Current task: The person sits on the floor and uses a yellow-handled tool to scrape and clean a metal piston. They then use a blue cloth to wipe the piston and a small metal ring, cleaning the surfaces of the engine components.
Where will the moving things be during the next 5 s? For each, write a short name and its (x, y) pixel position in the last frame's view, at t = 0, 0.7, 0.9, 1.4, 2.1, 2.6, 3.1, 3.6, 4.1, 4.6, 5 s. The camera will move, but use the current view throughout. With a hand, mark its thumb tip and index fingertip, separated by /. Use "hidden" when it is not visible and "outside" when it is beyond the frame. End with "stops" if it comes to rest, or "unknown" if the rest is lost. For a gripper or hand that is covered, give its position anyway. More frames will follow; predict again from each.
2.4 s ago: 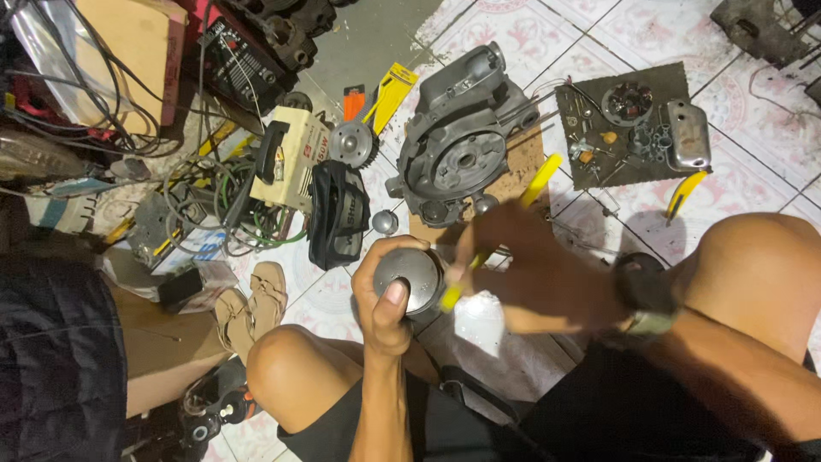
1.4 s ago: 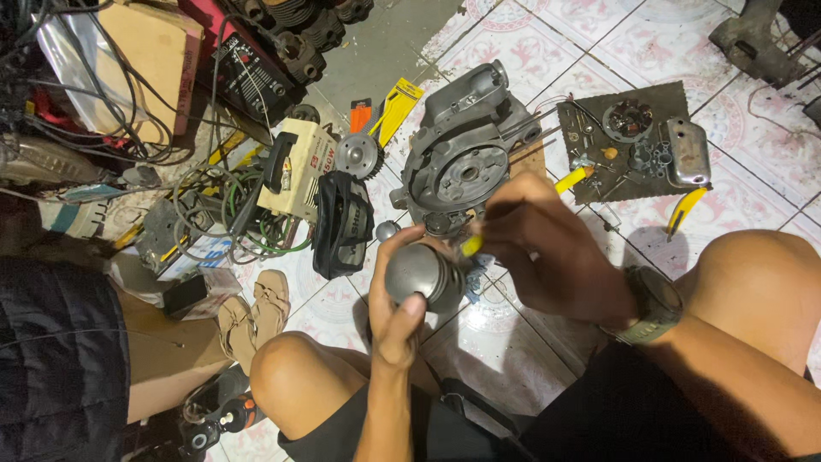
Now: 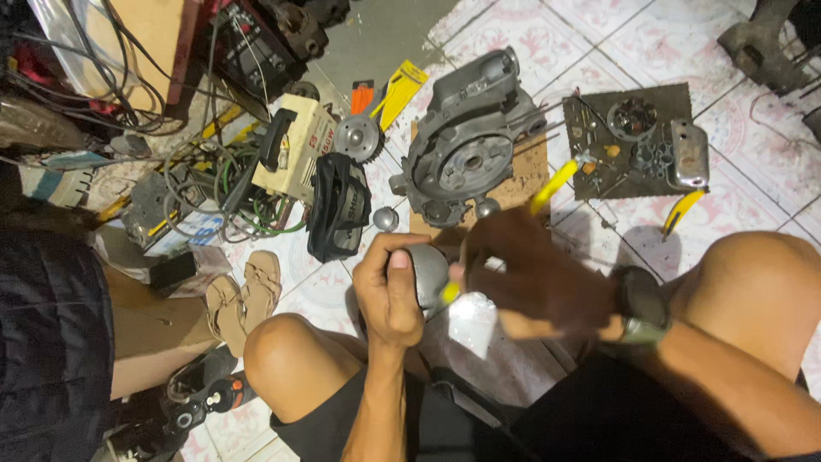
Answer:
metal piston: (425, 275) (430, 277) (431, 277) (433, 276) (425, 272) (426, 273) (428, 263) (440, 250) (435, 249) (429, 253) (430, 272)
yellow-handled wire brush: (523, 216) (532, 210) (537, 202) (536, 207) (547, 192) (536, 203) (538, 197) (519, 200) (511, 205) (506, 213) (532, 205)
left hand: (401, 255)/(426, 243) (400, 256)/(431, 244) (402, 259)/(433, 244) (407, 257)/(439, 244) (402, 268)/(441, 234) (395, 251)/(431, 240) (478, 282)/(419, 224) (477, 277)/(464, 243) (469, 278)/(413, 206) (442, 284)/(407, 202) (378, 262)/(441, 238)
right hand: (476, 283)/(451, 277) (469, 263)/(471, 272) (479, 261)/(479, 274) (480, 272)/(477, 280) (510, 214)/(500, 223) (499, 221)/(489, 212) (512, 213)/(498, 193) (523, 206)/(513, 190) (517, 215)/(503, 196) (508, 220)/(495, 205) (479, 244)/(476, 256)

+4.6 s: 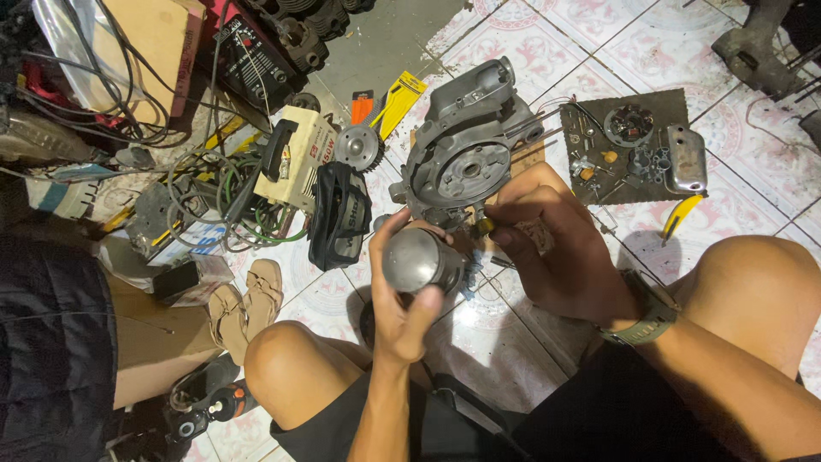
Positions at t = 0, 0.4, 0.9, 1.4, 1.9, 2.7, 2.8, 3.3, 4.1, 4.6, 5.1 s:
metal piston: (422, 262) (425, 280) (426, 280) (427, 278) (419, 281) (425, 276) (429, 279) (429, 273) (420, 290) (435, 293) (426, 307)
yellow-handled wire brush: (495, 222) (522, 214) (524, 219) (524, 226) (532, 214) (513, 244) (529, 217) (528, 213) (535, 206) (528, 220) (545, 199)
left hand: (434, 293)/(401, 212) (373, 271)/(435, 247) (388, 258)/(436, 249) (391, 258)/(435, 249) (376, 264)/(428, 249) (379, 270)/(432, 250) (378, 267)/(432, 247) (383, 261)/(434, 241) (374, 276)/(424, 247) (379, 283)/(429, 266) (371, 295)/(427, 273)
right hand: (497, 229)/(484, 214) (471, 253)/(468, 264) (472, 254)/(460, 267) (473, 312)/(467, 308) (478, 266)/(485, 276) (444, 310)/(446, 295) (476, 266)/(470, 280) (475, 262)/(471, 277) (488, 231)/(481, 241) (467, 266)/(470, 279) (485, 231)/(474, 243)

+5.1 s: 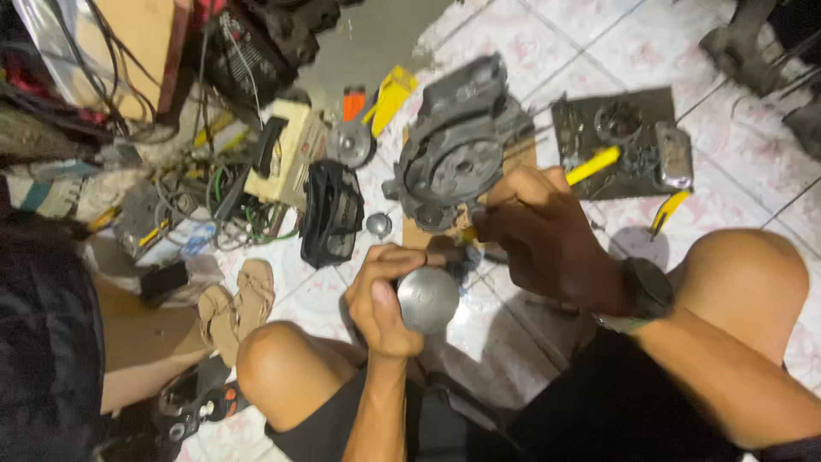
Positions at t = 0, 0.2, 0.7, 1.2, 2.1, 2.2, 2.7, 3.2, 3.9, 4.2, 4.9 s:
metal piston: (427, 299) (426, 297) (428, 254) (450, 268) (453, 267) (441, 261) (444, 261) (444, 264) (448, 266) (442, 262) (425, 263)
yellow-handled wire brush: (545, 191) (530, 213) (529, 212) (535, 207) (542, 203) (526, 233) (530, 230) (530, 228) (547, 212) (539, 224) (542, 210)
left hand: (372, 287)/(428, 265) (367, 292)/(425, 267) (440, 283)/(413, 207) (492, 278)/(446, 230) (478, 264)/(449, 230) (459, 257)/(453, 235) (468, 251)/(457, 232) (473, 256)/(454, 236) (477, 262)/(444, 230) (475, 262)/(439, 228) (466, 263)/(422, 228)
right hand: (485, 223)/(474, 235) (482, 237)/(471, 254) (494, 228)/(490, 223) (497, 232)/(492, 221) (478, 228)/(484, 254) (458, 286)/(462, 295) (466, 279)/(464, 290) (460, 275)/(466, 284) (481, 239)/(482, 254) (474, 248)/(477, 261) (484, 232)/(481, 246)

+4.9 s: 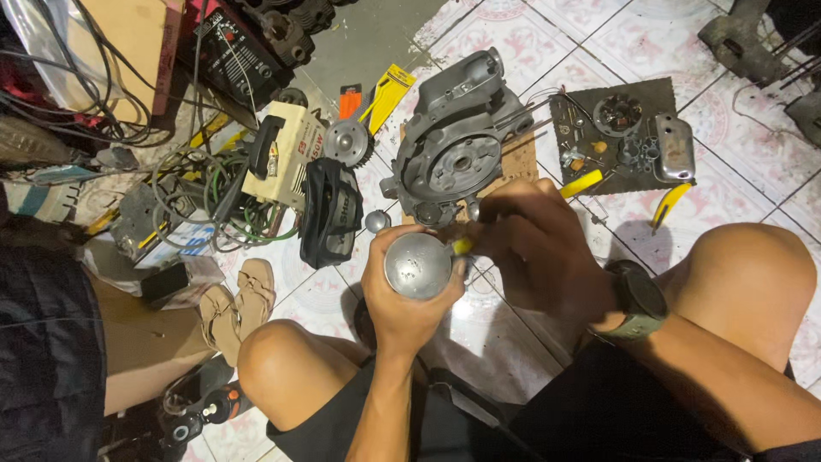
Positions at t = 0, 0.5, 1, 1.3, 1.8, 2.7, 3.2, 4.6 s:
metal piston: (417, 266) (414, 261) (405, 261) (418, 267) (416, 267) (386, 265) (384, 265) (379, 268)
yellow-handled wire brush: (532, 210) (521, 218) (524, 200) (489, 209) (485, 218) (503, 188) hidden (483, 288)
left hand: (458, 265)/(413, 231) (457, 259)/(413, 231) (428, 283)/(408, 225) (366, 260)/(429, 224) (354, 254)/(444, 233) (392, 265)/(403, 245) (398, 268)/(392, 252) (395, 272)/(382, 236)
right hand: (474, 235)/(472, 248) (456, 267)/(460, 283) (496, 211)/(486, 200) (492, 216)/(483, 203) (493, 226)/(492, 213) (490, 193)/(489, 181) (491, 264)/(489, 258) (487, 294)/(490, 288)

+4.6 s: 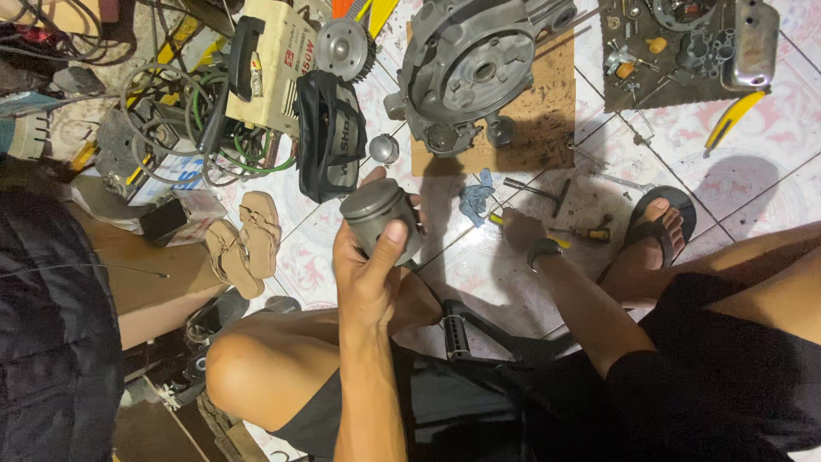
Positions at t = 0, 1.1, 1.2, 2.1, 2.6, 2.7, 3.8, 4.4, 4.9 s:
metal piston: (381, 219) (368, 205) (368, 205) (446, 146) (414, 146) (405, 147) hidden hidden hidden
yellow-handled wire brush: (500, 219) (508, 174) (509, 164) (627, 75) (626, 72) (628, 83) (653, 101) (658, 134) (641, 139)
blue cloth: (476, 199) (476, 199) (476, 199) (476, 199) (476, 199) (476, 199) (490, 174) (576, 164) (559, 149)
thin metal piston ring: hidden (482, 174) (483, 177) (590, 136) (639, 88) (639, 93) (749, 66) (718, 90) (619, 125)
left hand: (401, 226)/(384, 176) (382, 210)/(369, 172) (381, 210)/(366, 172) (471, 154)/(436, 129) (432, 143)/(409, 137) (429, 141)/(404, 135) (475, 181)/(462, 163) (524, 173)/(514, 133) (521, 188)/(513, 179)
right hand: (504, 226)/(507, 220) (481, 161)/(495, 155) (483, 147)/(496, 148) (584, 83)/(625, 99) (589, 88)/(612, 77) (595, 95)/(622, 84) (612, 90)/(608, 72) (612, 115)/(615, 100) (595, 132)/(600, 119)

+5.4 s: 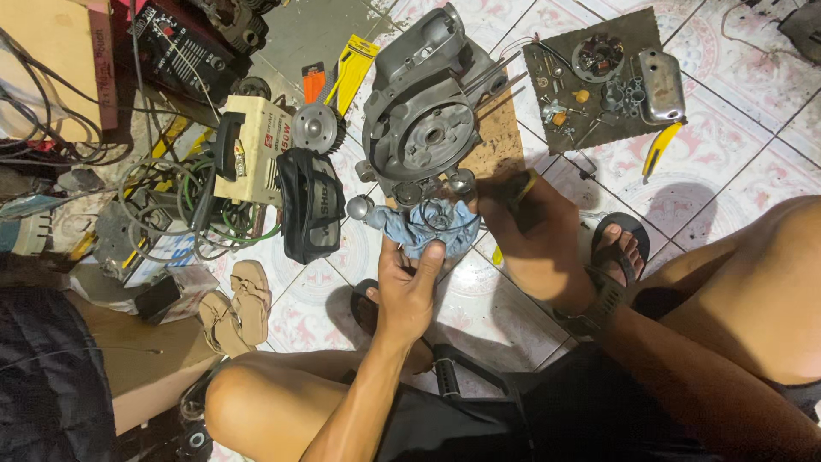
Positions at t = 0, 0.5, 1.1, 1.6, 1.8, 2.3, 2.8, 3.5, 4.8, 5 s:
yellow-handled wire brush: (518, 201) (494, 209) (488, 213) (484, 226) (479, 233) (507, 228) (500, 213) (510, 211) (501, 210) (499, 209)
blue cloth: (428, 227) (423, 242) (414, 238) (409, 241) (415, 243) (419, 235) (427, 242) (479, 244) (433, 224) (433, 229)
thin metal piston ring: (445, 212) (437, 228) (441, 237) (448, 246) (450, 247) (438, 217) (438, 221) (447, 208) (439, 215) (443, 220)
left hand: (441, 242)/(425, 220) (444, 232)/(440, 237) (438, 251)/(431, 235) (428, 264)/(424, 248) (429, 270)/(426, 252) (423, 225)/(427, 227) (443, 239)/(444, 239) (467, 256)/(468, 228) (437, 233)/(436, 232) (441, 240)/(437, 231)
right hand: (479, 200)/(476, 194) (460, 220)/(466, 205) (475, 223)/(482, 228) (482, 231)/(485, 247) (490, 240)/(493, 248) (458, 236)/(459, 202) (465, 210)/(462, 206) (475, 203)/(471, 192) (468, 211)/(465, 211) (461, 212)/(472, 216)

